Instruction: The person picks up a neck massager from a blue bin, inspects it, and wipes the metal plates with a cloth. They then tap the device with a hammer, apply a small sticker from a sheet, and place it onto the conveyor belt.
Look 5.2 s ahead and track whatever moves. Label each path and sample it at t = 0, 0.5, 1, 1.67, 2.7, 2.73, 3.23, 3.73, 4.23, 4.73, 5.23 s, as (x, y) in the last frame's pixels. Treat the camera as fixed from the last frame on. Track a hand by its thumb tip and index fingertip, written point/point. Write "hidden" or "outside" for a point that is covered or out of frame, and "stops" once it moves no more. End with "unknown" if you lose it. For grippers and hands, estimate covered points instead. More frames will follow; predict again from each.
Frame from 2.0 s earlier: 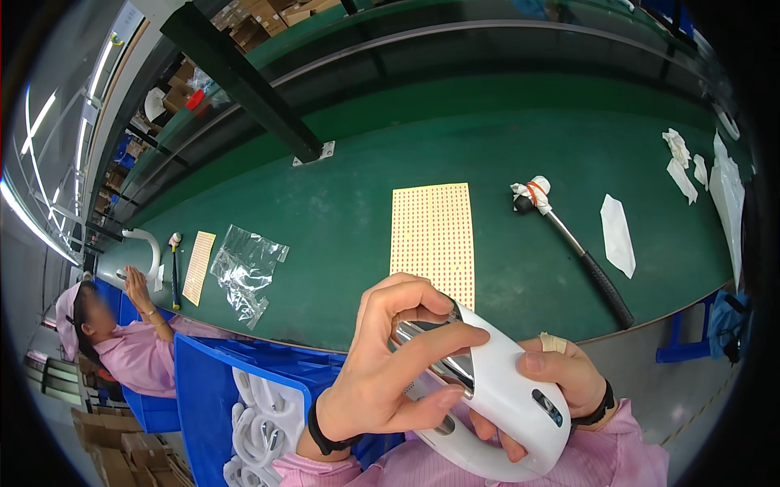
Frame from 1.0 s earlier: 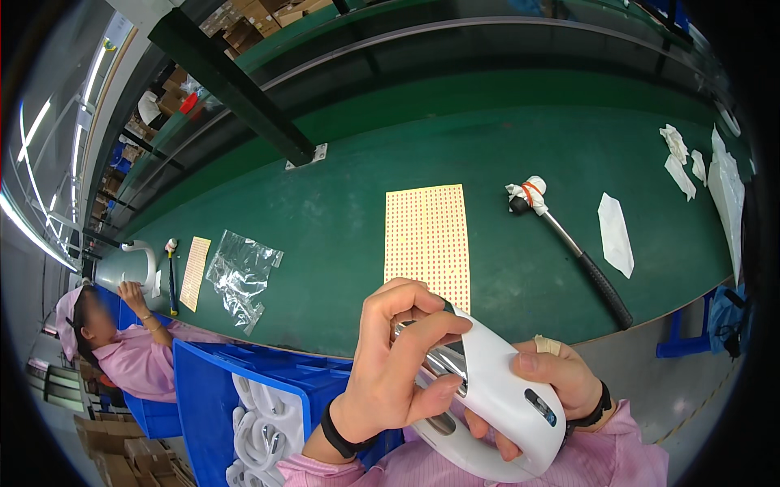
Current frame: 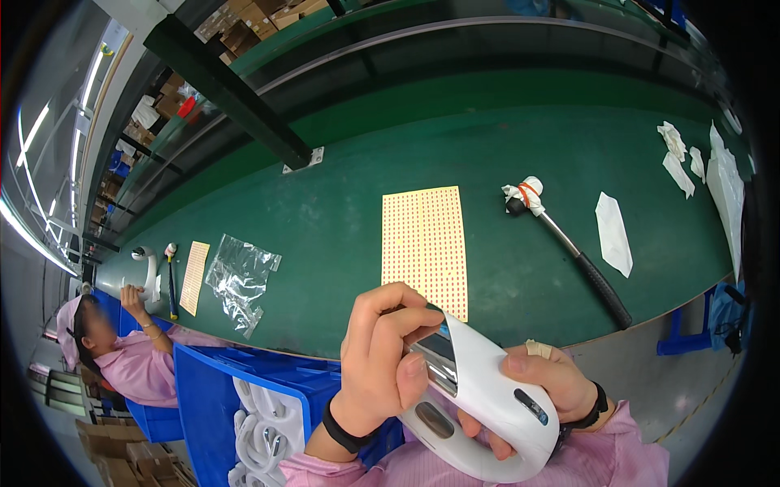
white U-shaped neck massager: (494, 396) (494, 404) (502, 398) (510, 404) (509, 412) (507, 415) (500, 431) (500, 420) (500, 420) (502, 418) (501, 437)
left hand: (443, 360)/(431, 306) (448, 401)/(440, 350) (436, 384)/(442, 351) (449, 396)/(459, 359) (491, 432)/(480, 387) (488, 435)/(489, 391) (479, 449)/(491, 405) (481, 439)/(492, 387) (483, 440)/(495, 387) (479, 443)/(494, 386) (490, 461)/(498, 397)
right hand: (507, 351)/(462, 404) (502, 379)/(457, 399) (493, 363)/(460, 395) (505, 374)/(469, 403) (512, 433)/(523, 381) (510, 436)/(520, 386) (504, 451)/(509, 399) (506, 441)/(511, 390) (507, 443)/(511, 390) (507, 441)/(509, 390) (499, 454)/(503, 402)

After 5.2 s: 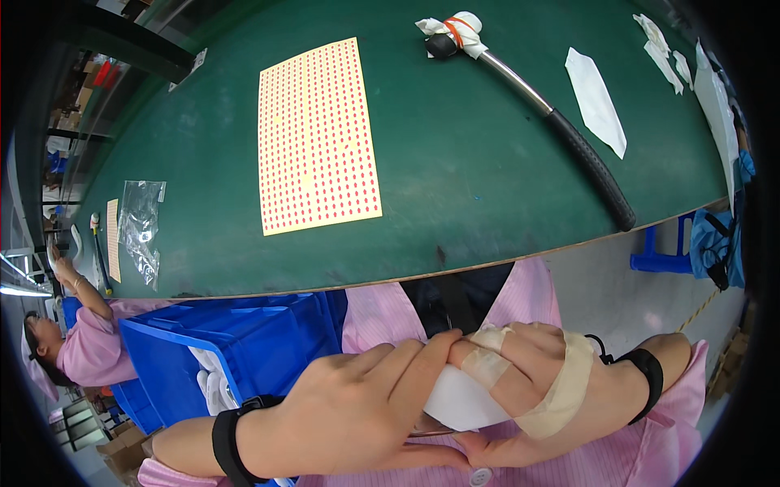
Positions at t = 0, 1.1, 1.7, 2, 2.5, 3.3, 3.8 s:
white U-shaped neck massager: (461, 402) (340, 265) outside outside outside outside (358, 5)
left hand: (450, 434)/(448, 336) (145, 401)/(174, 273) (251, 52)/(199, 18) (252, 64)/(201, 27) (294, 80)/outside outside/(132, 46) outside/(129, 41)
right hand: (461, 424)/(456, 349) (663, 208)/(630, 118) outside outside unknown

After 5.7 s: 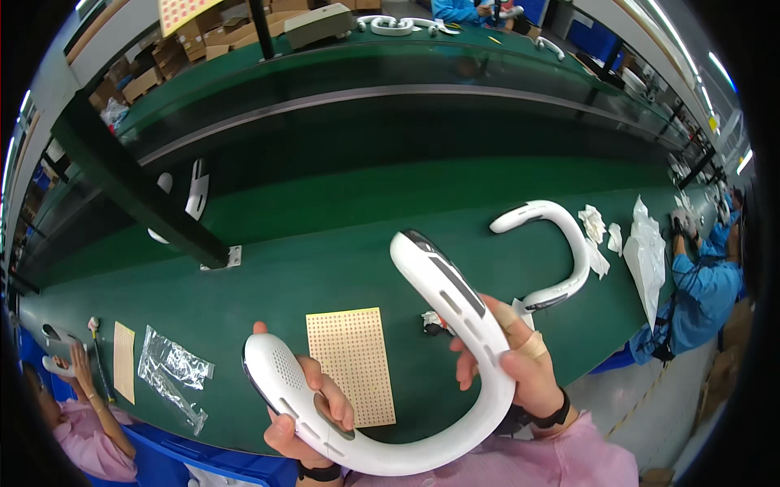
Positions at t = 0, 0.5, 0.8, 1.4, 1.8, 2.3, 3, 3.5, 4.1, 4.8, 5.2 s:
white U-shaped neck massager: (436, 452) (447, 451) (447, 447) (446, 459) (446, 461) (445, 464) outside (413, 480) (447, 453) (519, 378) (491, 147)
left hand: (281, 413)/(255, 333) (283, 425)/(254, 332) (286, 420)/(256, 332) (272, 394)/(271, 333) (287, 436)/(270, 348) (287, 424)/(264, 347) (331, 406)/(303, 329) (332, 399)/(316, 330) (298, 415)/(287, 341) (329, 373)/(320, 332) (292, 396)/(283, 351)
right hand: (500, 357)/(477, 293) (486, 366)/(455, 326) (481, 351)/(449, 326) (468, 355)/(438, 319) (479, 375)/(442, 332) (474, 366)/(444, 331) (494, 338)/(462, 327) (496, 344)/(464, 324) (477, 349)/(454, 316) (543, 385)/(524, 348) (512, 167)/(495, 152)

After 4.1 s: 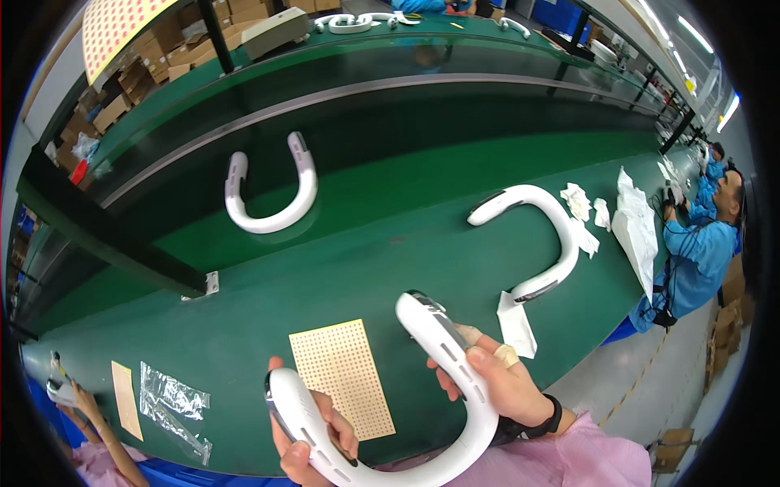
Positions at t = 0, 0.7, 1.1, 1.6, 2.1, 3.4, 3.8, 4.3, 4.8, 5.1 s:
white U-shaped neck massager: (441, 468) (521, 390) (450, 131) (571, 186) stops
white U-shaped neck massager: (563, 222) (563, 222) (563, 222) (563, 222) (593, 209) (406, 304) (396, 322) (412, 321) (388, 356) (395, 387)
left hand: (291, 440)/(273, 365) (318, 394)/(307, 350) (285, 419)/(272, 374) (311, 415)/(306, 378) (359, 444)/(355, 412) (267, 450)/(334, 425) (257, 451)/(325, 426) (267, 464)/(325, 434) outside/(358, 478) outside/(344, 456)
right hand: (466, 356)/(440, 322) (537, 390)/(514, 352) (489, 156)/(470, 142) (554, 217)/(556, 198) (569, 211)/(567, 204) (540, 414)/(478, 357) (535, 419)/(469, 366) (533, 425)/(468, 369) (470, 391)/(457, 356) (487, 423)/(465, 381)

